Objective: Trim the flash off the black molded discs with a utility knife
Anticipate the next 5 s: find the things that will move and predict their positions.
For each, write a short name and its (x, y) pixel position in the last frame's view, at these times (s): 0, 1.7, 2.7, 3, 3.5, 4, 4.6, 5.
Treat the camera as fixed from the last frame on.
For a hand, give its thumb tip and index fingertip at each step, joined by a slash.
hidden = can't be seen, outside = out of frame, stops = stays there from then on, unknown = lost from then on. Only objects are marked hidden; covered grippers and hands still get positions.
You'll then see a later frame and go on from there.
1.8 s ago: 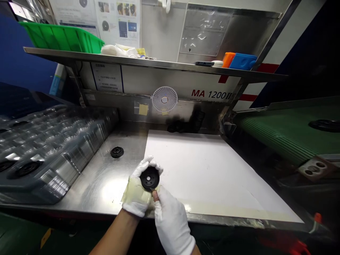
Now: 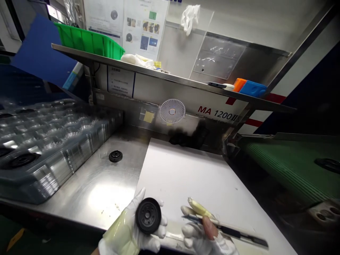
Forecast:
black molded disc: (148, 215) (155, 237) (151, 229) (149, 227) (149, 225) (147, 227) stops
utility knife: (226, 230) (212, 248) outside outside outside outside (190, 254) (190, 252)
left hand: (148, 192)/(161, 203) (157, 205)/(172, 247) unknown
right hand: (202, 211)/(191, 203) (170, 228)/(169, 231) (162, 230)/(162, 234) (162, 223)/(162, 231) (159, 222)/(161, 226) (159, 225)/(163, 228) stops

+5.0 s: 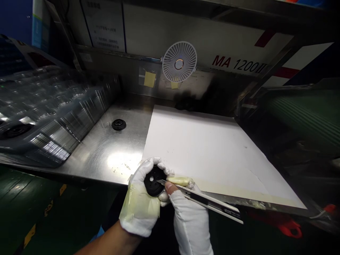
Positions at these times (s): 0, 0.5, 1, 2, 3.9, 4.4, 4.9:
black molded disc: (155, 181) (154, 182) (153, 182) (159, 183) hidden hidden (115, 125)
black molded disc: outside outside outside outside outside outside (196, 156)
utility knife: (202, 200) (202, 200) (201, 198) (210, 200) outside outside (206, 143)
left hand: (153, 161)/(158, 162) (153, 161)/(158, 163) (153, 161)/(157, 163) (166, 180)/(159, 174) unknown
right hand: (169, 180)/(172, 184) (168, 180)/(171, 183) (167, 181)/(169, 185) (176, 180)/(178, 182) outside outside (204, 143)/(200, 149)

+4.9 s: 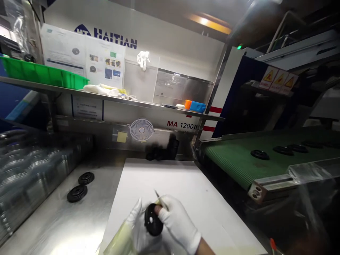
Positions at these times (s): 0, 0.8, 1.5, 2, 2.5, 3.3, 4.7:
black molded disc: (153, 220) (122, 232) (85, 220) (89, 208) (97, 219) (116, 247) (119, 216)
utility knife: (161, 201) (135, 228) (100, 225) (97, 221) (98, 222) (131, 243) (123, 232)
right hand: (160, 202)/(158, 209) (137, 230)/(132, 230) (102, 227)/(100, 238) (99, 221)/(96, 228) (101, 225)/(98, 236) (136, 248)/outside (128, 234)/(124, 246)

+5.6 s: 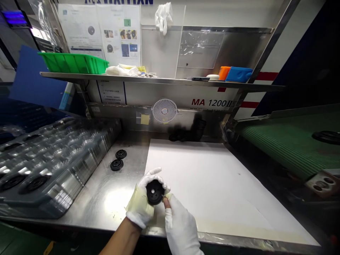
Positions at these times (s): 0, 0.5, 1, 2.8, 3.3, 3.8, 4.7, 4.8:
black molded disc: (155, 192) (152, 188) (159, 195) (106, 174) stops
black molded disc: (327, 137) (327, 137) (327, 137) (276, 135) (162, 196) (161, 197) (158, 192) (158, 191)
utility knife: (165, 196) (175, 204) (201, 204) (296, 125) (181, 179) (173, 197) (161, 204) (160, 205)
left hand: (154, 176)/(158, 169) (154, 171)/(156, 167) (160, 175)/(162, 174) (141, 161)/(140, 156) (164, 181)/(166, 176) (162, 177)/(164, 174) (159, 174)/(158, 173) (158, 175)/(157, 170)
right hand: (167, 201)/(163, 205) (175, 206)/(174, 206) (204, 205)/(200, 210) (289, 131)/(284, 133) (182, 185)/(177, 184) (175, 200)/(174, 208) (165, 207)/(162, 210) (164, 208)/(159, 210)

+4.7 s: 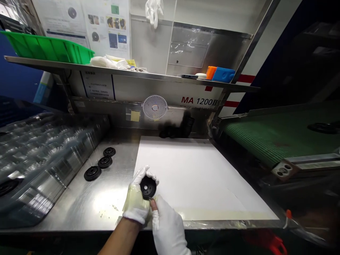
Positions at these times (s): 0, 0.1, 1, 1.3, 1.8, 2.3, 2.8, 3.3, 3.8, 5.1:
utility knife: (151, 198) (150, 199) (160, 194) (160, 194) (161, 194) (152, 205) (158, 197) (152, 199) (159, 196) (151, 203)
right hand: (155, 201)/(152, 205) (153, 202)/(149, 205) (162, 199)/(158, 201) (162, 198)/(160, 206) (163, 197)/(163, 207) (158, 204)/(157, 212) (159, 201)/(157, 209) (156, 204)/(153, 208) (162, 199)/(161, 208) (156, 206)/(152, 211)

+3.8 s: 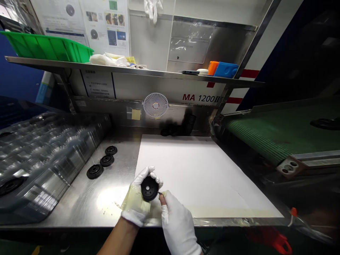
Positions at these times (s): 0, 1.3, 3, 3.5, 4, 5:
black molded disc: (149, 188) (150, 188) (156, 190) (157, 206) (153, 204) (155, 206)
utility knife: (160, 193) (153, 200) hidden (185, 204) (193, 180) (211, 198)
left hand: (151, 169)/(152, 169) (150, 172)/(149, 167) (155, 174)/(162, 176) (155, 182)/(168, 203) (151, 182)/(167, 198) (153, 186)/(169, 195)
right hand: (163, 196)/(162, 205) (158, 204)/(154, 208) unknown

